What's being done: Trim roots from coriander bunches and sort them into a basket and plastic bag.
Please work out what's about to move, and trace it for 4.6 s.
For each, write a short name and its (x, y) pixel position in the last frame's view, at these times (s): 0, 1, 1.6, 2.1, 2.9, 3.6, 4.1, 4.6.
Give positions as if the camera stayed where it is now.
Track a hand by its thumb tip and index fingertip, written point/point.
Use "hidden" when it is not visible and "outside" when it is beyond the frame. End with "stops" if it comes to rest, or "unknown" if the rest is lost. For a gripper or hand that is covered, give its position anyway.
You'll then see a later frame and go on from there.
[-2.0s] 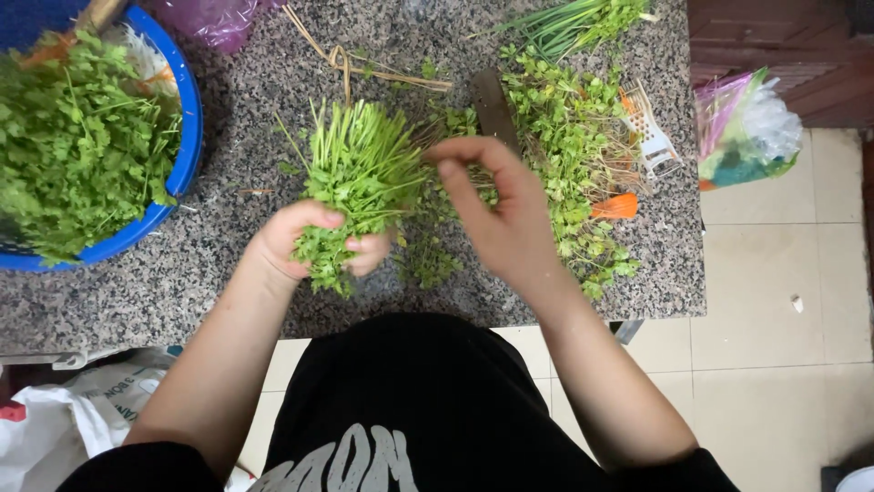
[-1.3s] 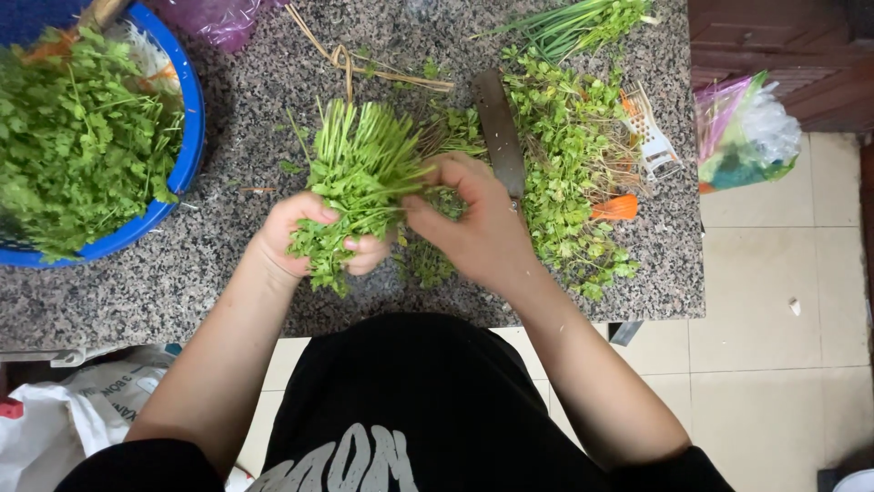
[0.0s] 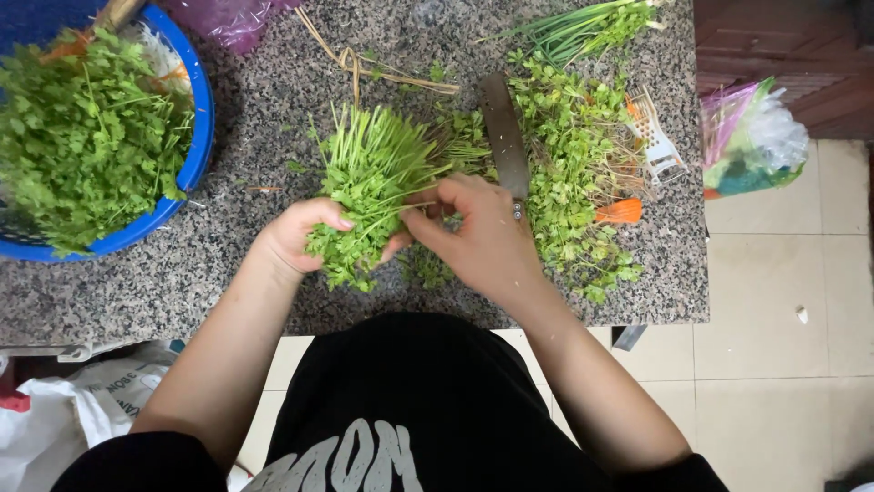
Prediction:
trimmed coriander bunch: (369, 189) (368, 189) (317, 233) (312, 235) (238, 276) (95, 242) (139, 230) (146, 178)
left hand: (344, 217)/(404, 213) (363, 215)/(399, 196) (311, 263)/(315, 244) (310, 263)/(308, 257) (254, 286)/(289, 249) (152, 283)/(171, 256) (180, 286)/(181, 242) (198, 216)/(206, 189)
right hand: (406, 217)/(413, 209) (409, 214)/(411, 202) (483, 201)/(476, 191) (447, 214)/(443, 194) (308, 245)/(290, 251) (200, 295)/(188, 288) (210, 299)/(225, 287) (416, 232)/(433, 243)

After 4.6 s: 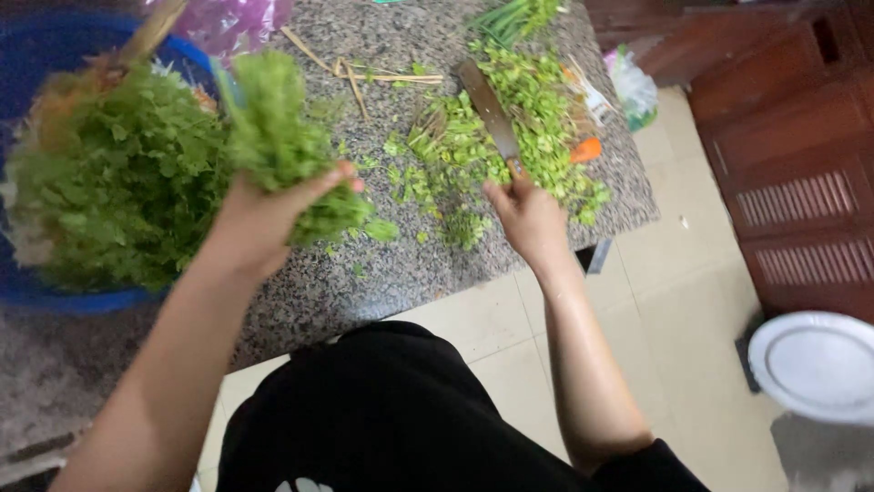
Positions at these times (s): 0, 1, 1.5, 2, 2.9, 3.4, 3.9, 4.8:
trimmed coriander bunch: (289, 150) (225, 181) (245, 196) (195, 161) (47, 230) (258, 207) (385, 254) (391, 229)
pink plastic bag: (232, 23) (232, 23) (232, 23) (232, 23) outside (387, 193) (363, 233) (415, 227)
left hand: (346, 175)/(336, 157) (266, 208)/(268, 193) (282, 213)/(284, 194) (237, 187)/(250, 178) (94, 234)/(110, 221) (304, 238)/(323, 233) (377, 274)/(389, 254) (360, 247)/(381, 194)
right hand: (487, 182)/(495, 193) (395, 158)/(395, 149) (331, 200)/(325, 187) (357, 155)/(361, 151) outside (441, 150)/(417, 164) (425, 215)/(446, 163) (518, 201)/(500, 205)

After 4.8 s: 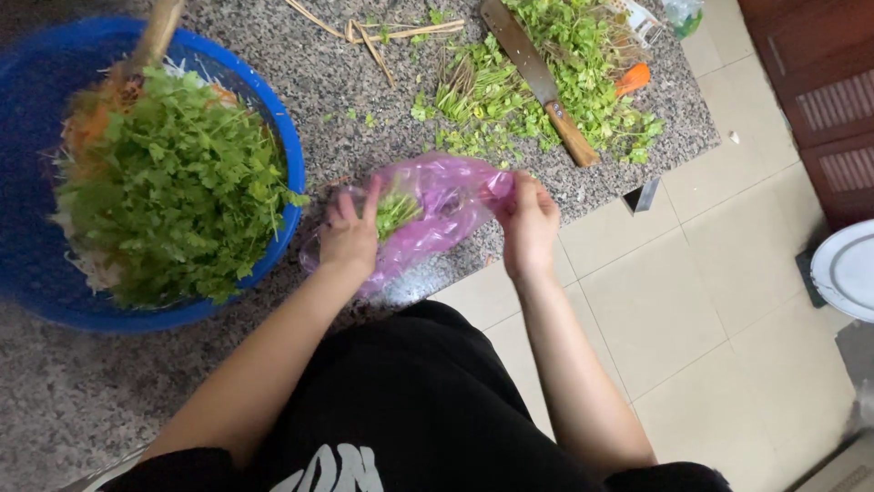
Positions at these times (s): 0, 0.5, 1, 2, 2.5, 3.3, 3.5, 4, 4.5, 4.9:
trimmed coriander bunch: (391, 215) (388, 197) (383, 198) (388, 199) (376, 197) (371, 202) (370, 202) (375, 209) (368, 198) (365, 200)
left hand: (361, 238)/(374, 178) (378, 237)/(387, 208) (375, 237)/(393, 220) (373, 239)/(389, 230) (369, 248)/(391, 239) (367, 262)/(395, 251) (369, 263)/(394, 253) (368, 264)/(392, 256) (375, 265)/(394, 248) (379, 264)/(394, 246)
right hand: (528, 173)/(507, 180) (484, 205)/(475, 201) (411, 204)/(410, 193) (428, 186)/(421, 183) (400, 210)/(411, 198) (408, 203)/(403, 198) (407, 217)/(406, 209) (412, 211)/(413, 211) (403, 206)/(399, 206) (399, 215)/(395, 208)

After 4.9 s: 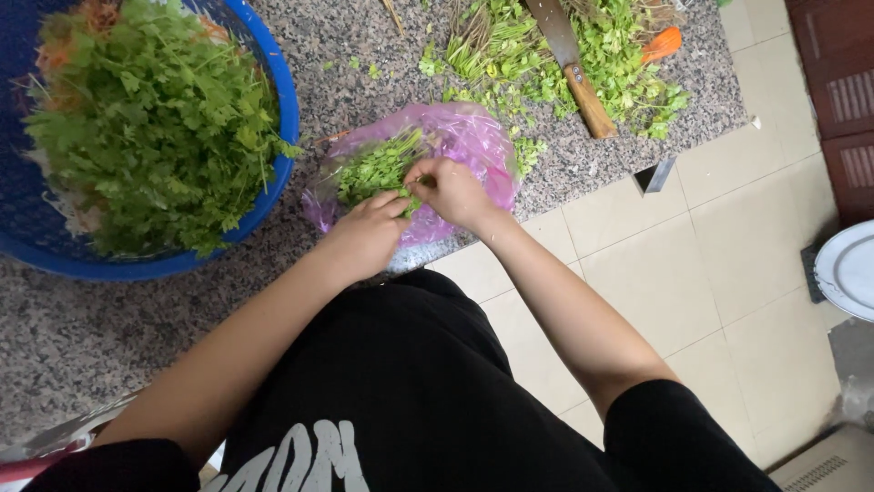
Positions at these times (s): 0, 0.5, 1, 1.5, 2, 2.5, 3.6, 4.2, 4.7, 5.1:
trimmed coriander bunch: (378, 171) (390, 180) stops
pink plastic bag: (421, 175) (421, 175) (421, 175) (421, 175) (421, 175) (433, 189) (375, 215) (379, 201) (380, 189) (376, 197)
leafy coriander bunch: (154, 130) (154, 130) (154, 130) (154, 130) (154, 130) (154, 130) (154, 130) (159, 134) (152, 34) outside
left hand: (390, 239)/(407, 222) (391, 243)/(407, 223) (402, 207)/(413, 198) (408, 194)/(414, 195) (406, 182)/(408, 178) (389, 174)/(392, 162) (313, 244)/(321, 221) (314, 241)/(326, 221) (327, 233)/(333, 204) (322, 246)/(316, 191)
right hand: (415, 190)/(411, 183) (438, 158)/(438, 168) (438, 175)/(429, 174) (423, 181)/(411, 177) (416, 175)/(423, 171) (529, 19)/(532, 32) (314, 150)/(222, 57) (248, 119)/(143, 140) (231, 64)/outside (324, 27)/(320, 5)

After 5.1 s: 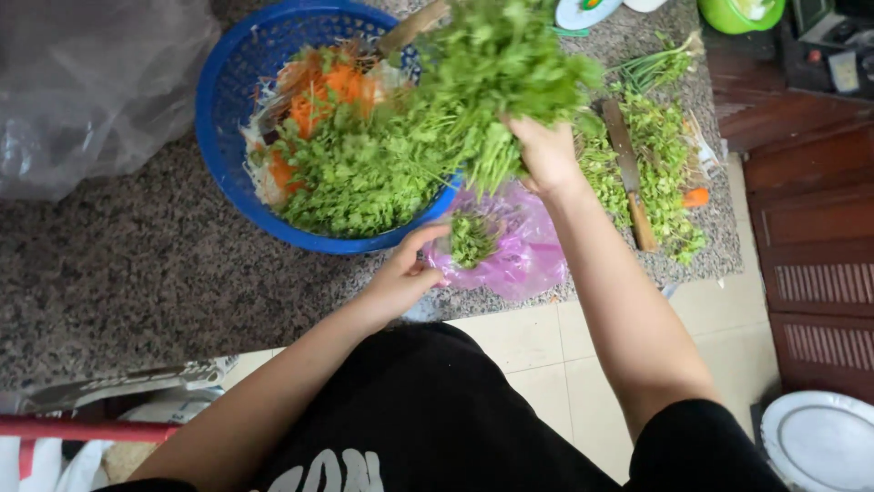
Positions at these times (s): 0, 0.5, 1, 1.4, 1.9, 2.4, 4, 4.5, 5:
pink plastic bag: (503, 246) (500, 250) (514, 258) (526, 251) (484, 286) (492, 285) (647, 219) (247, 224) outside
leafy coriander bunch: (503, 82) (630, 182) (488, 249) (485, 250) (492, 278) (492, 278) (644, 204) (227, 194) outside
long-stemmed coriander bunch: (362, 171) (362, 171) (362, 171) (362, 171) (362, 171) (379, 179) (428, 158) stops
left hand: (440, 274)/(448, 229) (440, 270)/(436, 208) (453, 288)/(446, 203) (451, 306)/(446, 209) (446, 307)/(437, 239) (447, 309)/(439, 253) (589, 153)/(610, 130) unknown
right hand: (506, 121)/(500, 106) (617, 211)/(618, 192) (493, 272)/(493, 235) (505, 264)/(498, 213) (447, 203)/(417, 156) (404, 195)/(357, 185) (805, 169)/(795, 166) (525, 145)/(519, 147) (485, 173)/(491, 168)

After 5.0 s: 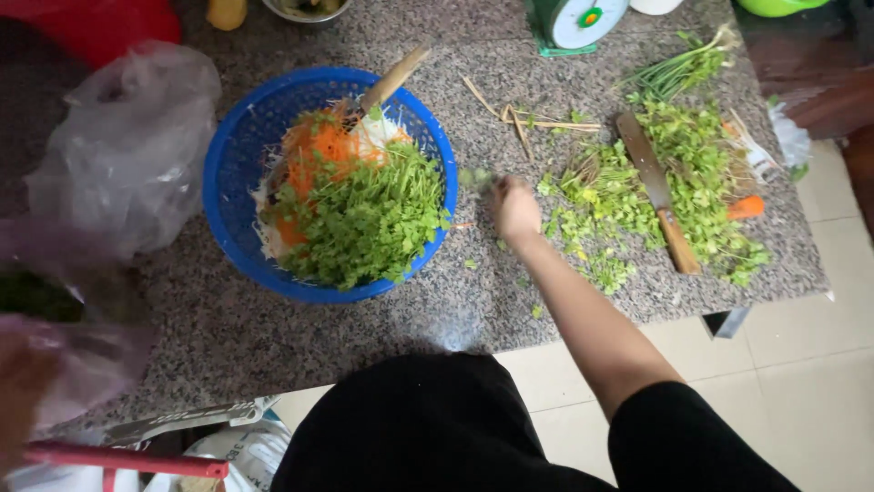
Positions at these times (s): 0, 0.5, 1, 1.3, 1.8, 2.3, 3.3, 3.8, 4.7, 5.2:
long-stemmed coriander bunch: (369, 219) (369, 219) (383, 197) (377, 194) (377, 194) (367, 186) (360, 187) (329, 191) (337, 183) (350, 190)
left hand: (18, 342)/(30, 334) (298, 244)/(240, 199) (395, 202)/(319, 178) (385, 214)/(309, 185) (367, 214)/(318, 179) (349, 191)/(317, 185) (361, 242)/(306, 170) (316, 220)/(294, 169) (331, 218)/(305, 161) (362, 246)/(309, 144)
right hand: (491, 198)/(498, 192) (411, 179)/(405, 162) (378, 235)/(398, 207) (352, 255)/(344, 232) (354, 278)/(334, 238) (370, 223)/(399, 185) (355, 224)/(356, 213) (361, 244)/(356, 209) (342, 308)/(347, 303) (363, 241)/(365, 220)

